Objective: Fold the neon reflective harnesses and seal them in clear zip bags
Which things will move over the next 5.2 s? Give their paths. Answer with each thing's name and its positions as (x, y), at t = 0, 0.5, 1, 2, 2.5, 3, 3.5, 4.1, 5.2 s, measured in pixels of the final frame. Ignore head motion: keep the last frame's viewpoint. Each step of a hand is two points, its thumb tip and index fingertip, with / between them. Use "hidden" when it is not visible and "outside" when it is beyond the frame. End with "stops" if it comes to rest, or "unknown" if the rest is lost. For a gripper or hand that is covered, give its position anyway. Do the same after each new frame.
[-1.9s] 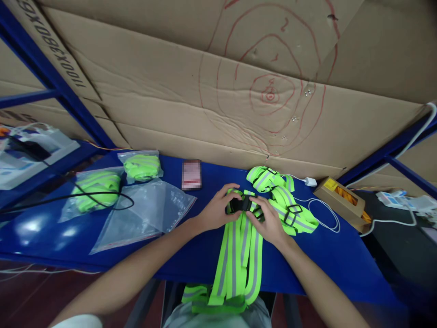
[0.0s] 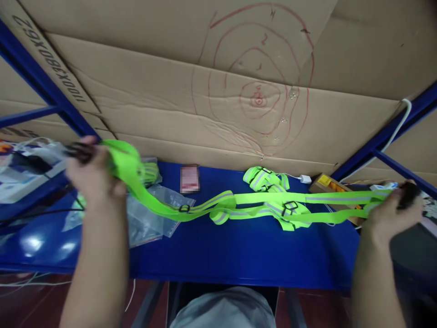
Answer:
neon reflective harness: (232, 208) (243, 211) (240, 213) (243, 209) (240, 198) (243, 198) (249, 193) (245, 194) (248, 198)
left hand: (137, 145)/(129, 137) (228, 199)/(244, 180) (228, 201)/(239, 180) (238, 199)/(245, 178) (249, 183)/(255, 155) (253, 169)/(249, 170) (260, 175)/(256, 154) (257, 177)/(249, 155) (258, 188)/(266, 187)
right hand: (398, 190)/(400, 179) (262, 209)/(249, 190) (260, 212)/(248, 191) (258, 199)/(248, 179) (260, 168)/(254, 151) (262, 173)/(272, 133) (256, 164)/(256, 161) (256, 176)/(258, 155) (262, 173)/(258, 171)

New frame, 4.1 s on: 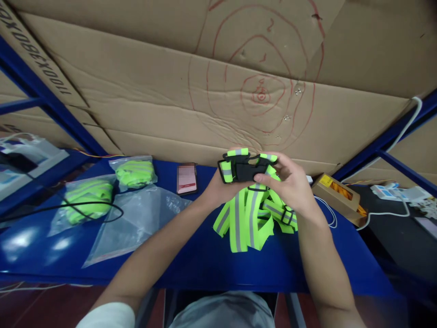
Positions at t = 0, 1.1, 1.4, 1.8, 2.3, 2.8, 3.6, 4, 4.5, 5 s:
neon reflective harness: (247, 199) (250, 203) (249, 198) (251, 192) (252, 193) (245, 195) (231, 183) (224, 183) (222, 174) (243, 194)
left hand: (261, 181)/(251, 155) (262, 193)/(270, 191) (257, 172)/(268, 176) (260, 180)/(263, 174) (241, 180)/(265, 171) (250, 188)/(249, 150) (223, 166)/(218, 124) (214, 158)/(211, 117) (219, 154)/(211, 122) (245, 190)/(242, 156)
right hand: (259, 180)/(261, 156) (265, 176)/(262, 174) (272, 185)/(262, 176) (258, 171)/(259, 155) (264, 173)/(264, 161) (268, 172)/(264, 146) (229, 190)/(228, 190) (222, 196)/(217, 196) (216, 194)/(211, 193) (248, 180)/(248, 156)

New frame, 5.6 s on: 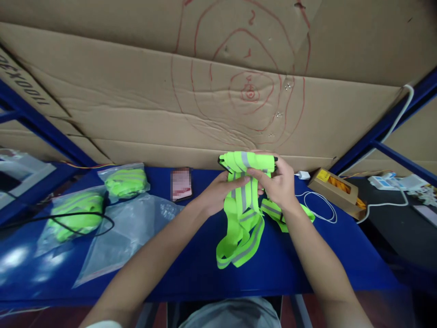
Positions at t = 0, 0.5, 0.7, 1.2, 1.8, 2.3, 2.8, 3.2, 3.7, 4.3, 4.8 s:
neon reflective harness: (244, 196) (237, 196) (237, 196) (237, 190) (240, 188) (247, 190) (236, 182) (233, 174) (239, 179) (242, 175) (230, 188)
left hand: (253, 179)/(258, 176) (240, 177)/(250, 169) (242, 188)/(250, 171) (243, 170)/(260, 185) (252, 185)/(255, 175) (261, 204)/(260, 182) (243, 182)/(247, 171) (237, 173)/(230, 147) (243, 186)/(240, 154) (239, 177)/(243, 171) (231, 185)/(233, 181)
right hand: (248, 168)/(252, 158) (249, 192)/(237, 167) (246, 181)/(245, 156) (266, 176)/(247, 164) (251, 181)/(252, 152) (250, 183)/(252, 165) (252, 172)/(234, 164) (247, 179)/(232, 168) (239, 185)/(238, 164) (242, 175)/(241, 158) (238, 199)/(225, 183)

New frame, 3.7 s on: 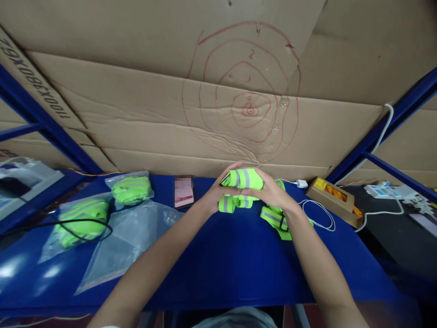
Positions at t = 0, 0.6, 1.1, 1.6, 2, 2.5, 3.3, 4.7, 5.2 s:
neon reflective harness: (240, 186) (243, 182) (232, 195) (239, 215) (246, 213) (240, 216) (252, 221) (244, 225) (240, 224)
clear zip bag: (154, 221) (154, 221) (154, 221) (154, 221) (154, 221) (156, 224) (214, 220) (210, 227) (216, 225)
left hand: (244, 193)/(241, 163) (241, 185)/(244, 179) (232, 192)/(234, 188) (244, 227)/(243, 213) (247, 224)/(244, 211) (159, 247)/(185, 221) (237, 244)/(239, 201) (246, 251)/(244, 207) (247, 240)/(250, 204)
right hand: (240, 192)/(239, 172) (243, 182)/(242, 166) (239, 206)/(227, 190) (242, 210)/(239, 196) (243, 214)/(244, 197) (236, 214)/(239, 200) (247, 219)/(247, 204) (245, 219)/(249, 210) (245, 222)/(244, 214)

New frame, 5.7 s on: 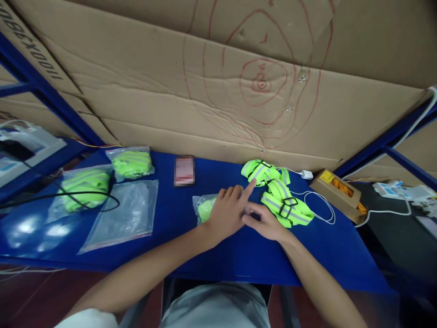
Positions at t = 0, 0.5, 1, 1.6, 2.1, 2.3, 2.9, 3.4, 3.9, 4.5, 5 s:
neon reflective harness: (210, 210) (211, 232) (212, 226) (214, 220) (222, 222) (223, 223) (226, 228) (226, 232) stops
clear zip bag: (215, 210) (211, 229) (211, 221) (212, 217) (220, 220) (220, 221) (223, 225) (223, 229) (225, 232) stops
left hand: (245, 209)/(253, 182) (235, 210)/(239, 207) (233, 200)/(238, 199) (225, 190)/(230, 186) (224, 185)/(233, 194) (225, 186)/(235, 194) (236, 205)/(239, 198) (239, 211)/(241, 199) (240, 214)/(243, 202) (233, 198)/(237, 203) (234, 200)/(238, 202)
right hand: (242, 216)/(239, 217) (236, 227)/(229, 219) (238, 219)/(231, 216) (244, 207)/(244, 209) (251, 199)/(253, 205) (252, 199)/(254, 204) (251, 200)/(254, 206) (249, 205)/(252, 209) (248, 207)/(251, 211) stops

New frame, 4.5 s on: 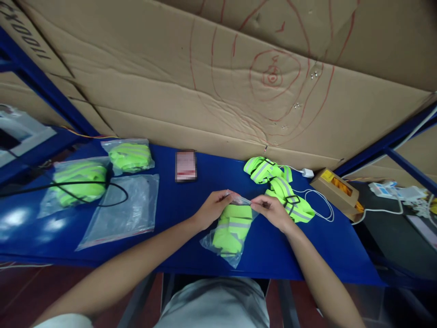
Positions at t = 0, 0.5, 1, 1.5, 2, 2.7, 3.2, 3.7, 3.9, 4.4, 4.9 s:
neon reflective harness: (232, 229) (233, 231) (232, 237) (230, 241) (230, 240) (230, 239) (239, 220) (136, 166) (95, 144) (97, 159) (97, 159)
clear zip bag: (231, 228) (232, 230) (231, 236) (229, 241) (228, 240) (228, 239) (239, 218) (133, 166) (90, 144) (95, 156) (95, 156)
clear zip bag: (124, 210) (124, 210) (124, 210) (124, 210) (124, 210) (124, 210) (124, 210) (124, 210) (124, 210) (132, 207) (183, 225)
clear zip bag: hidden hidden hidden hidden hidden hidden hidden hidden hidden (136, 207) (190, 220)
left hand: (238, 195)/(241, 199) (239, 196)/(242, 198) (242, 202)/(242, 205) (242, 206)/(242, 209) (240, 203)/(239, 206) (242, 209)/(240, 208) (244, 215)/(245, 200) unknown
right hand: (250, 205)/(250, 205) (250, 204)/(252, 208) (247, 208)/(249, 212) (244, 212)/(245, 214) (244, 211)/(246, 214) (245, 212)/(248, 214) (258, 199)/(255, 202) (258, 196)/(251, 201) (254, 198)/(249, 205) (245, 208)/(243, 214) (243, 213)/(240, 217)

